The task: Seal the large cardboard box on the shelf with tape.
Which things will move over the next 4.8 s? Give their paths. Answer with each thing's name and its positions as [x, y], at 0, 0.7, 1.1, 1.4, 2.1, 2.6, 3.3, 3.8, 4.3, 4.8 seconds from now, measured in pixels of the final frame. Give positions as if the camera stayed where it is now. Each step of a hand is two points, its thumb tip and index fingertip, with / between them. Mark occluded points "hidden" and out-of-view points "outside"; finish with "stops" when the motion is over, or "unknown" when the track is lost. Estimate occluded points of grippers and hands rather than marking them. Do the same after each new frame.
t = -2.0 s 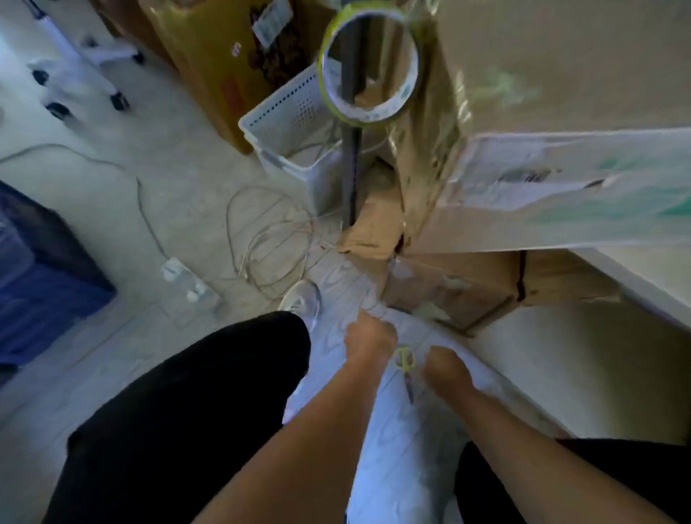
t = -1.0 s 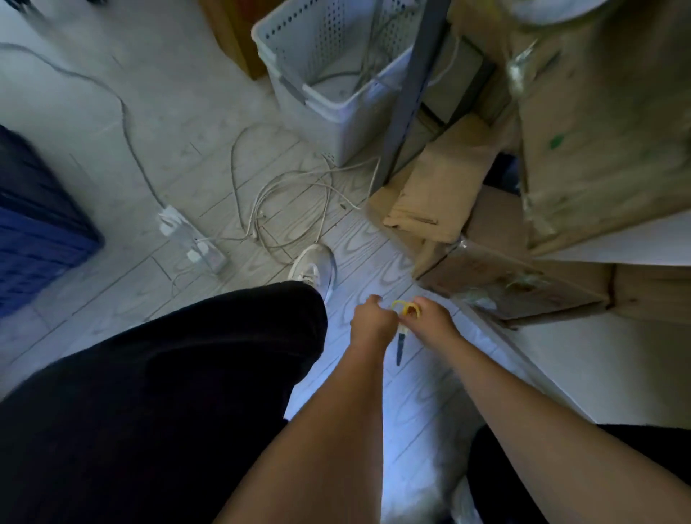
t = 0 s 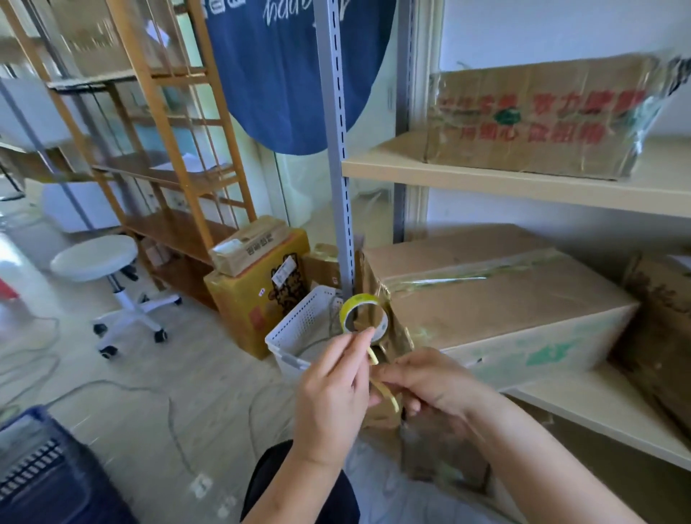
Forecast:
yellow-handled scissors: [381, 387] [392, 288] [389, 279] [369, 301] [367, 308] [365, 291] [423, 259] [423, 259] [443, 281] [494, 276]
yellow tape roll: [364, 317] [365, 324] [351, 329] [349, 321] [348, 325] [332, 309] [369, 225] [383, 211] stops
large cardboard box with green print: [491, 303] [491, 303] [491, 303] [491, 303] [491, 303] [491, 303] [491, 303] [491, 303] [515, 336] [476, 337]
left hand: [360, 346]/[368, 329] [376, 296]/[378, 296] [375, 308]/[374, 315] [372, 298]/[372, 305] [367, 296]/[365, 302] [350, 279]/[350, 287] [372, 197]/[365, 188] [381, 172]/[381, 178] [399, 280]/[371, 283] [393, 277]/[357, 276]
right hand: [365, 369]/[369, 395] [380, 287]/[380, 295] [375, 268]/[381, 292] [355, 289]/[364, 329] [361, 298]/[369, 324] [371, 298]/[358, 299] [379, 186]/[374, 193] [393, 153]/[387, 121] [434, 285]/[450, 267] [495, 281]/[499, 278]

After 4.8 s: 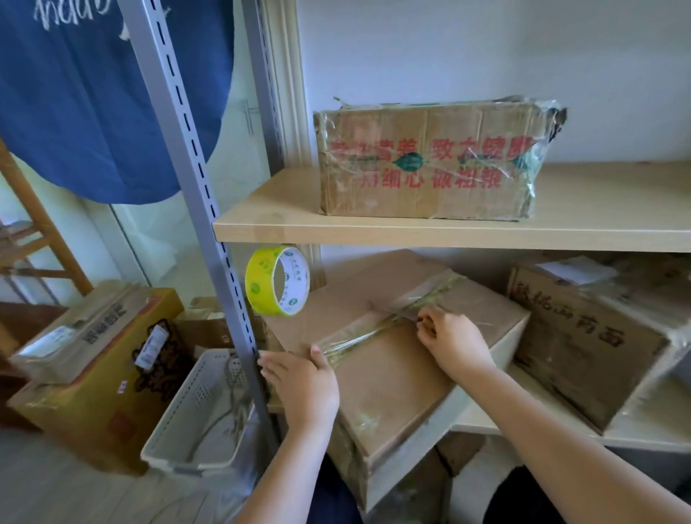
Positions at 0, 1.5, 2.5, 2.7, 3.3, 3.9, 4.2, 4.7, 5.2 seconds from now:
yellow-handled scissors: [416, 319] [588, 361] outside outside [630, 333] [554, 326] [517, 304] [530, 341] [603, 198]
large cardboard box with green print: [389, 357] [431, 354] [456, 367] [474, 407] [448, 372] [426, 412] [416, 388] [396, 330] [406, 343]
left hand: [310, 346]/[263, 356] [355, 397]/[339, 399] [339, 439]/[300, 366] [333, 425]/[316, 357] [332, 392]/[318, 381] [339, 341]/[305, 333] [417, 460]/[419, 373] [410, 361]/[414, 308] [468, 304]/[481, 297]
right hand: [418, 323]/[419, 318] [536, 373]/[553, 381] [666, 356]/[637, 343] outside/[667, 324] [686, 402]/[632, 384] [538, 323]/[543, 331] [512, 306]/[517, 317] [532, 337]/[533, 340] [613, 192]/[592, 201]

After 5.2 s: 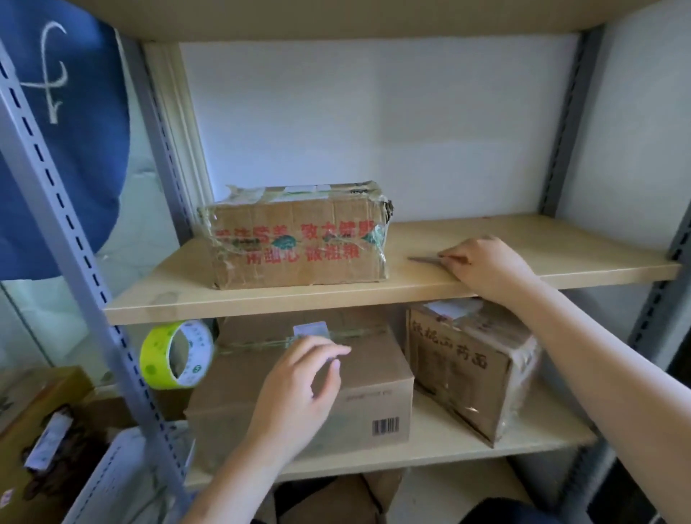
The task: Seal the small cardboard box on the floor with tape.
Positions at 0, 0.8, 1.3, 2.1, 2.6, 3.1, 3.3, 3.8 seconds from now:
yellow tape roll: [177, 353] [177, 353] [177, 353] [177, 353] [177, 353] [177, 353] [177, 353] [145, 342]
small open cardboard box: [335, 500] [329, 521] outside outside outside outside hidden hidden
left hand: [338, 359]/[351, 351] outside outside outside outside [160, 436]/[171, 448] [148, 344]/[136, 363] [127, 298]/[128, 344]
right hand: [445, 253]/[438, 258] [372, 484]/[382, 491] outside outside outside [281, 430]/[282, 406] [219, 342]/[225, 331] [124, 309]/[118, 318]

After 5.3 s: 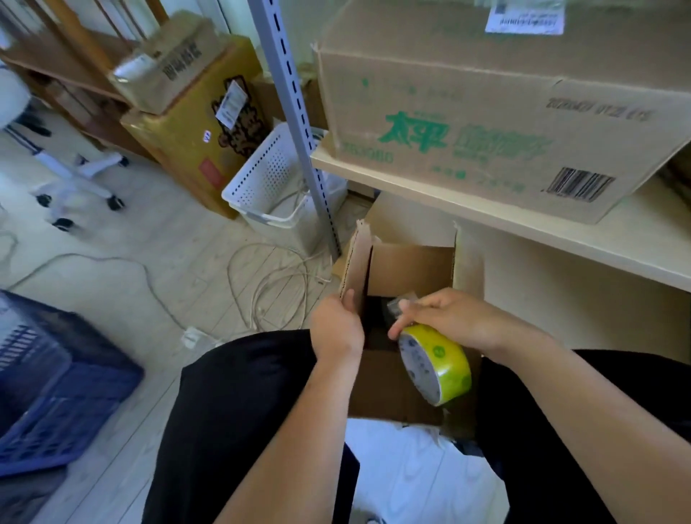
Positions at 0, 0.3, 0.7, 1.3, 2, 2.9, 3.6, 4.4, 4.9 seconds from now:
yellow tape roll: [434, 364] [399, 323] [386, 315] [387, 323] [388, 313] [388, 314] [389, 314] [368, 311] [372, 319]
small open cardboard box: [410, 330] [405, 348] [402, 358] [398, 359] [400, 355] [400, 357] [402, 353] [397, 339] [397, 339]
left hand: [347, 286]/[347, 304] [338, 301]/[338, 325] [345, 317]/[344, 328] [337, 316]/[347, 331] [343, 315]/[349, 324] [333, 313]/[322, 285] [329, 298]/[331, 296] [328, 301]/[328, 323] [343, 297]/[330, 316]
right hand: [396, 296]/[391, 331] [355, 279]/[358, 316] [326, 302]/[347, 331] [328, 309]/[349, 337] [332, 307]/[353, 332] [335, 302]/[352, 329] [334, 302]/[354, 329] [332, 311]/[364, 291] [340, 316]/[364, 322]

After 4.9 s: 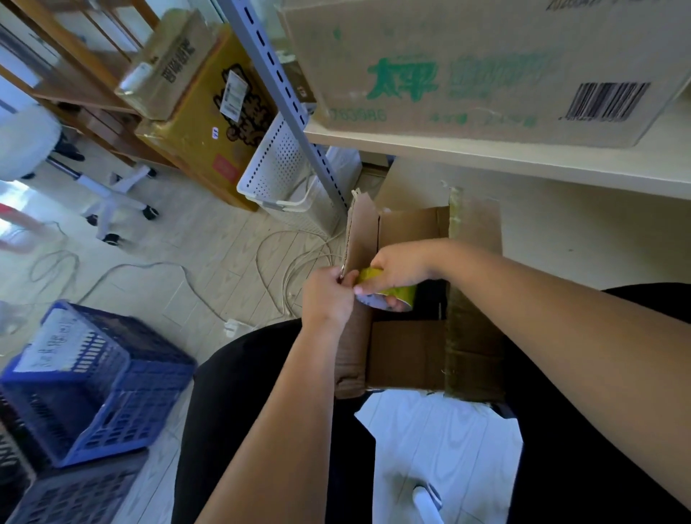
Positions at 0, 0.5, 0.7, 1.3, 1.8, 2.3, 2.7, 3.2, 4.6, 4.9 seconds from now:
yellow-handled scissors: hidden hidden hidden hidden hidden hidden hidden hidden [443, 207] [388, 324]
yellow tape roll: [385, 291] [394, 291] [391, 296] [394, 297] [399, 305] [399, 304] [401, 302] stops
small open cardboard box: [416, 308] [416, 305] [415, 311] [416, 315] [410, 315] [410, 311] [412, 314] [405, 315] [414, 319] [414, 294]
left hand: [356, 272]/[343, 292] [366, 279]/[348, 291] [361, 279]/[349, 289] [356, 291]/[348, 291] [361, 287]/[343, 284] [356, 287]/[311, 281] [373, 288]/[327, 269] [377, 276]/[337, 264] [370, 257]/[375, 266] [384, 287]/[388, 290]
right hand: [351, 291]/[378, 295] [374, 290]/[383, 303] [358, 281]/[376, 303] [369, 294]/[390, 307] [370, 289]/[390, 307] [366, 292]/[391, 303] [388, 282]/[390, 292] [383, 238]/[395, 259] [442, 211]/[463, 226] [383, 325]/[379, 344]

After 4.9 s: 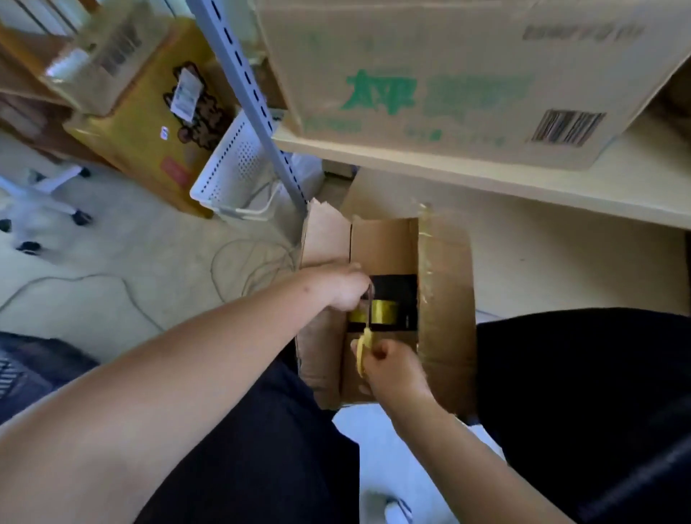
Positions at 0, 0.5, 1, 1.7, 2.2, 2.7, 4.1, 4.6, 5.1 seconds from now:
yellow-handled scissors: [365, 340] [352, 366] [350, 359] [353, 346] [340, 300] [355, 322] hidden hidden hidden
yellow tape roll: [377, 312] [392, 305] [392, 298] [403, 298] [385, 275] [380, 224] hidden hidden hidden
left hand: [356, 300]/[360, 303] [379, 305]/[385, 299] [378, 303]/[389, 299] [396, 306]/[403, 302] [361, 273]/[376, 270] [361, 236]/[373, 229] unknown
right hand: [360, 341]/[357, 362] [343, 361]/[340, 375] [340, 345]/[344, 379] [345, 336]/[340, 363] [341, 307]/[345, 306] [352, 321]/[365, 335] unknown

